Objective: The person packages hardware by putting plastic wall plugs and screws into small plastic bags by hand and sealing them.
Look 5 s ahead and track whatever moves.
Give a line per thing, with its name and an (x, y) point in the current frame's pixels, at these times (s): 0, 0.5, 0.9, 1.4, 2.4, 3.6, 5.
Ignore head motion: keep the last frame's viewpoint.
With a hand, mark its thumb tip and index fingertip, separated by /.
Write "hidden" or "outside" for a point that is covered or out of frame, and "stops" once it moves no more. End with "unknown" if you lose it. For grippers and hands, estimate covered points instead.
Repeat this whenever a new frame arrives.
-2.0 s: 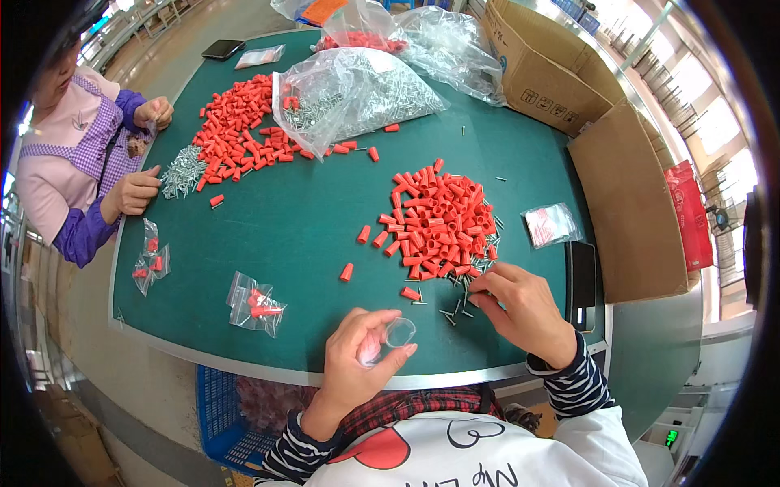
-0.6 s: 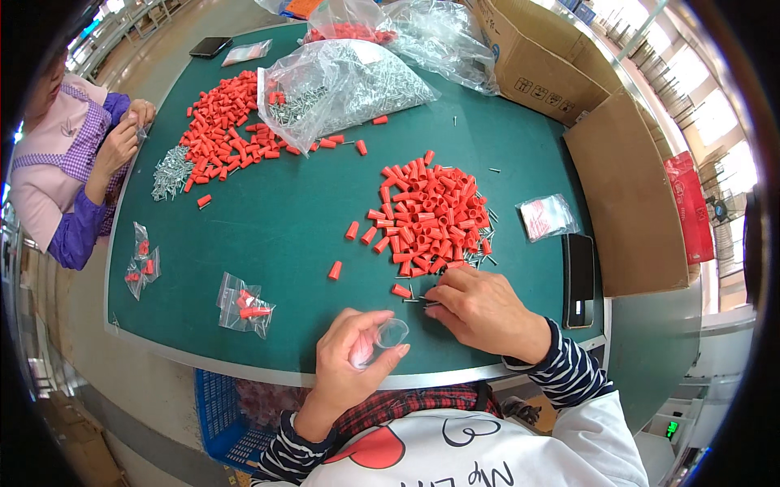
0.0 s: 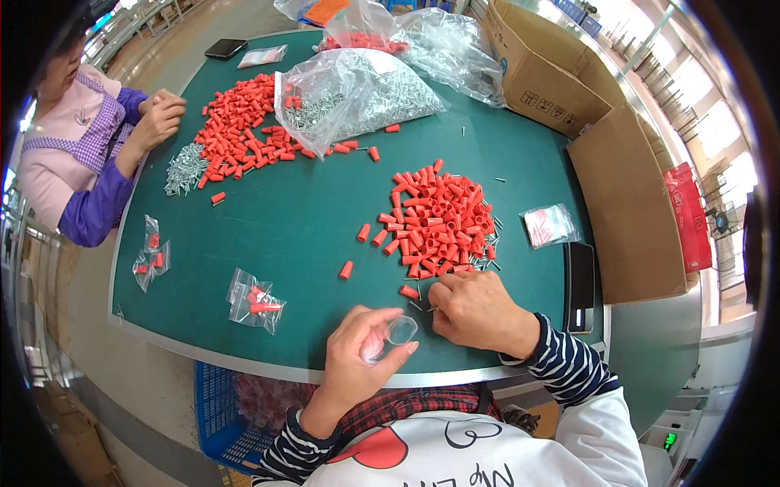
small clear zip bag: (400, 330) (402, 329) (402, 333) (407, 335) (390, 331) (394, 338) (298, 292)
bundle of empty zip bags: (372, 347) (374, 349) (372, 349) (377, 349) (364, 343) (346, 364) (389, 351)
red plastic wall plug: (346, 269) (346, 269) (346, 269) (361, 288) (394, 330) hidden hidden
few silver screws: (431, 308) (401, 330) hidden hidden hidden hidden hidden
left hand: (410, 346)/(398, 315) (412, 344)/(400, 311) (413, 351)/(400, 316) (419, 353)/(404, 320) (411, 342)/(382, 325) (381, 342)/(378, 338) (364, 314)/(393, 303)
right hand: (441, 314)/(443, 302) (413, 339)/(414, 322) (410, 305)/(402, 290) (367, 282)/(349, 272) (415, 341)/(408, 321) (404, 335)/(404, 329) (414, 319)/(415, 305)

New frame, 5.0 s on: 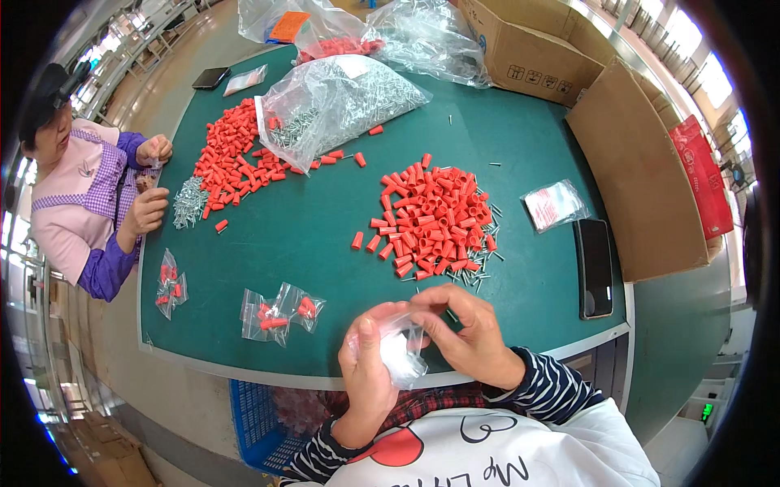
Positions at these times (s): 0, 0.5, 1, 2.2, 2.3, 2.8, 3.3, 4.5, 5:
small clear zip bag: (405, 341) (423, 334) (420, 329) (405, 319) (405, 320) (411, 320) (410, 328) (418, 339) (417, 331)
bundle of empty zip bags: (392, 356) (373, 349) (365, 360) (376, 363) (378, 363) (365, 359) (387, 367) (388, 352) (391, 348)
few silver screws: hidden hidden hidden hidden hidden hidden hidden (470, 273) (433, 320)
left hand: (362, 322)/(394, 307) (406, 332)/(409, 314) (408, 339)/(401, 332) (415, 346)/(405, 340) (417, 347)/(406, 342) (400, 340)/(394, 340) (409, 348)/(403, 344) (430, 358)/(416, 327) (430, 348)/(414, 317)
right hand: (415, 322)/(415, 308) (435, 316)/(430, 295) (430, 321)/(425, 301) (426, 343)/(425, 329) (425, 349)/(423, 334) (419, 341)/(430, 335) (442, 353)/(424, 333) (483, 279)/(483, 272) (435, 329)/(439, 322)

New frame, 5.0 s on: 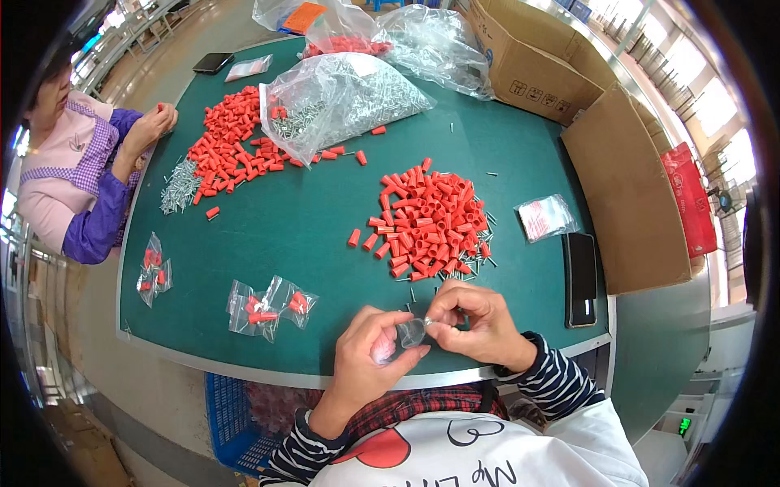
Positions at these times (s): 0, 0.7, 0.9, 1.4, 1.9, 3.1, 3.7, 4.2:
small clear zip bag: (411, 331) (408, 332) (406, 334) (404, 331) hidden (395, 326) (388, 329) (397, 327)
bundle of empty zip bags: (383, 348) (382, 349) (381, 348) (389, 347) (389, 346) (378, 342) (364, 343) (349, 350)
pair of red wall plugs: hidden hidden hidden hidden hidden (413, 313) (394, 330) hidden
few silver screws: (428, 321) (420, 322) (410, 330) hidden hidden hidden hidden hidden
left hand: (421, 350)/(408, 318) (421, 348)/(405, 318) (419, 346)/(403, 316) (413, 345)/(403, 315) (411, 343)/(404, 310) (410, 336)/(395, 297) (417, 344)/(385, 305) (390, 329)/(381, 322)
right hand: (429, 330)/(433, 323) (432, 332)/(420, 316) (431, 338)/(417, 327) (409, 344)/(405, 333) (404, 340)/(404, 334) (416, 327)/(400, 307) (407, 343)/(397, 320) (418, 330)/(414, 319)

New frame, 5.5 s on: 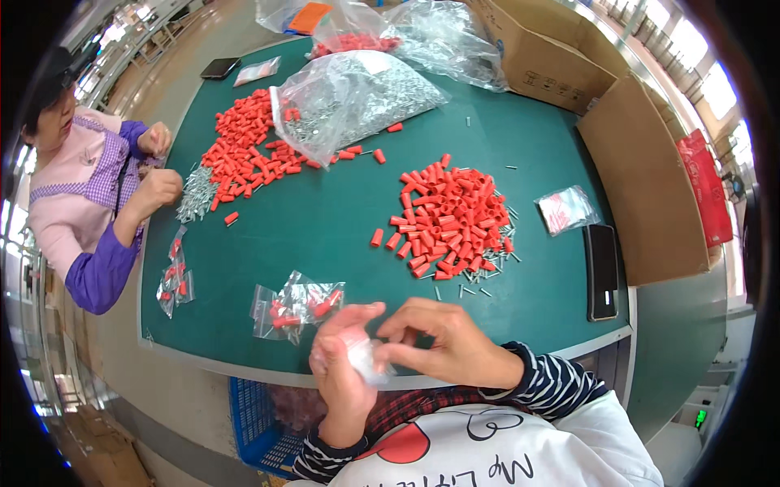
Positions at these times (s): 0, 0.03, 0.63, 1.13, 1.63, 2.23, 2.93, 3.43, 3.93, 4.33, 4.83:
small clear zip bag: hidden hidden (420, 342) (451, 328) (428, 315) (436, 318) (439, 319) (460, 350) (451, 346) (450, 339) (451, 335)
bundle of empty zip bags: (363, 358) (370, 357) (407, 351) (391, 351) (388, 361) (398, 360) (403, 361) (431, 372) (418, 358) (421, 351) (424, 347)
left hand: (316, 346)/(349, 305) (327, 346)/(360, 306) (375, 323)/(401, 302) (434, 333)/(428, 318) (428, 338)/(416, 336) (423, 340)/(422, 337) (427, 339)/(422, 343) (457, 374)/(464, 326) (460, 365)/(456, 324) (461, 357)/(454, 321) (462, 351)/(454, 315)
right hand: (387, 353)/(391, 334) (384, 356)/(389, 337) (428, 325)/(432, 317) (454, 308)/(457, 302) (445, 339)/(444, 324) (444, 343)/(446, 335) (454, 351)/(448, 338) (478, 365)/(469, 354) (493, 343)/(484, 331) (497, 269)/(498, 264) (489, 284)/(493, 276)

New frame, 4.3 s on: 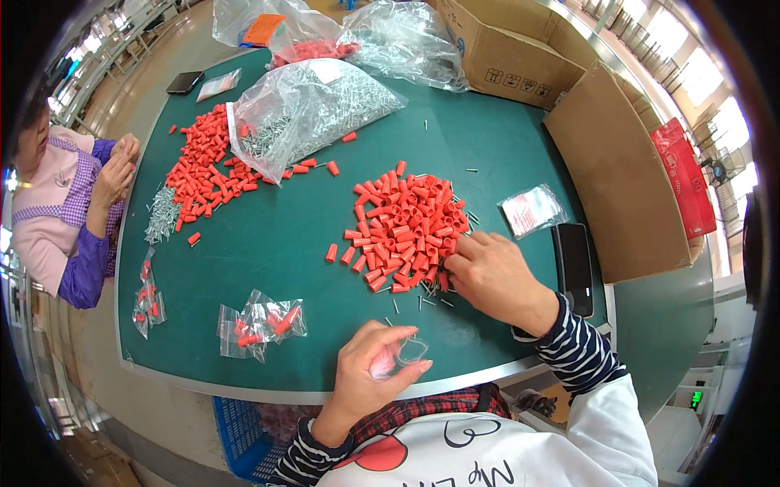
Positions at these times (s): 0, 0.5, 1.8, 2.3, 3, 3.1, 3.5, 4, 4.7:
small clear zip bag: (411, 351) (411, 346) (396, 343) (390, 348) (344, 356) (339, 354) (340, 343) (375, 339) (377, 335)
bundle of empty zip bags: (381, 364) (384, 360) (369, 361) (361, 366) (322, 369) (320, 370) (312, 357) (348, 357) (355, 357)
red plastic wall plug: hidden hidden (382, 301) (382, 301) (382, 301) (382, 301) (382, 301) (382, 301) (375, 319)
left hand: (424, 367)/(413, 332) (425, 361)/(412, 327) (411, 356)/(393, 323) (404, 360)/(386, 326) (320, 378)/(322, 321) (307, 376)/(316, 321) (358, 364)/(337, 321) (390, 352)/(369, 319) (396, 347)/(373, 313)
right hand: (457, 275)/(457, 270) (449, 292)/(452, 283) (419, 290)/(404, 275) (432, 310)/(429, 301) (426, 327)/(420, 316) (430, 329)/(416, 315) (423, 322)/(420, 311) (406, 328)/(400, 317) (388, 299)/(368, 284)

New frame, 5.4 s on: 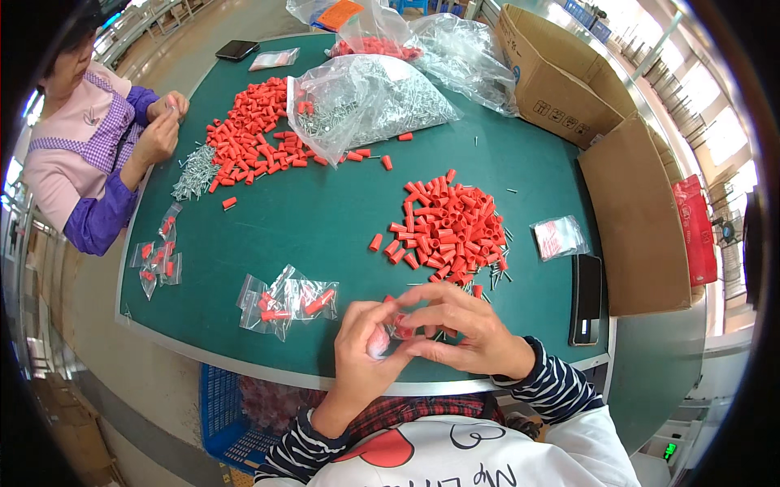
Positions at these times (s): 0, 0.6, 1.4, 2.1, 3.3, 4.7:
small clear zip bag: (397, 328) (410, 333) (406, 351) (302, 288) stops
small clear zip bag: hidden hidden hidden hidden (419, 358) (418, 325)
bundle of empty zip bags: (378, 343) (368, 354) (357, 372) (364, 365) (366, 368) (374, 373)
red plastic wall plug: (389, 301) (366, 297) stops
left hand: (414, 342)/(398, 304) (409, 345)/(397, 330) (398, 355)/(390, 348) (328, 344)/(361, 306) (408, 358)/(406, 346) (411, 358)/(406, 348)
right hand: (416, 344)/(407, 327) (423, 337)/(419, 327) (416, 350)/(416, 345) (386, 356)/(389, 337) (427, 356)/(424, 349) (427, 352)/(430, 346)

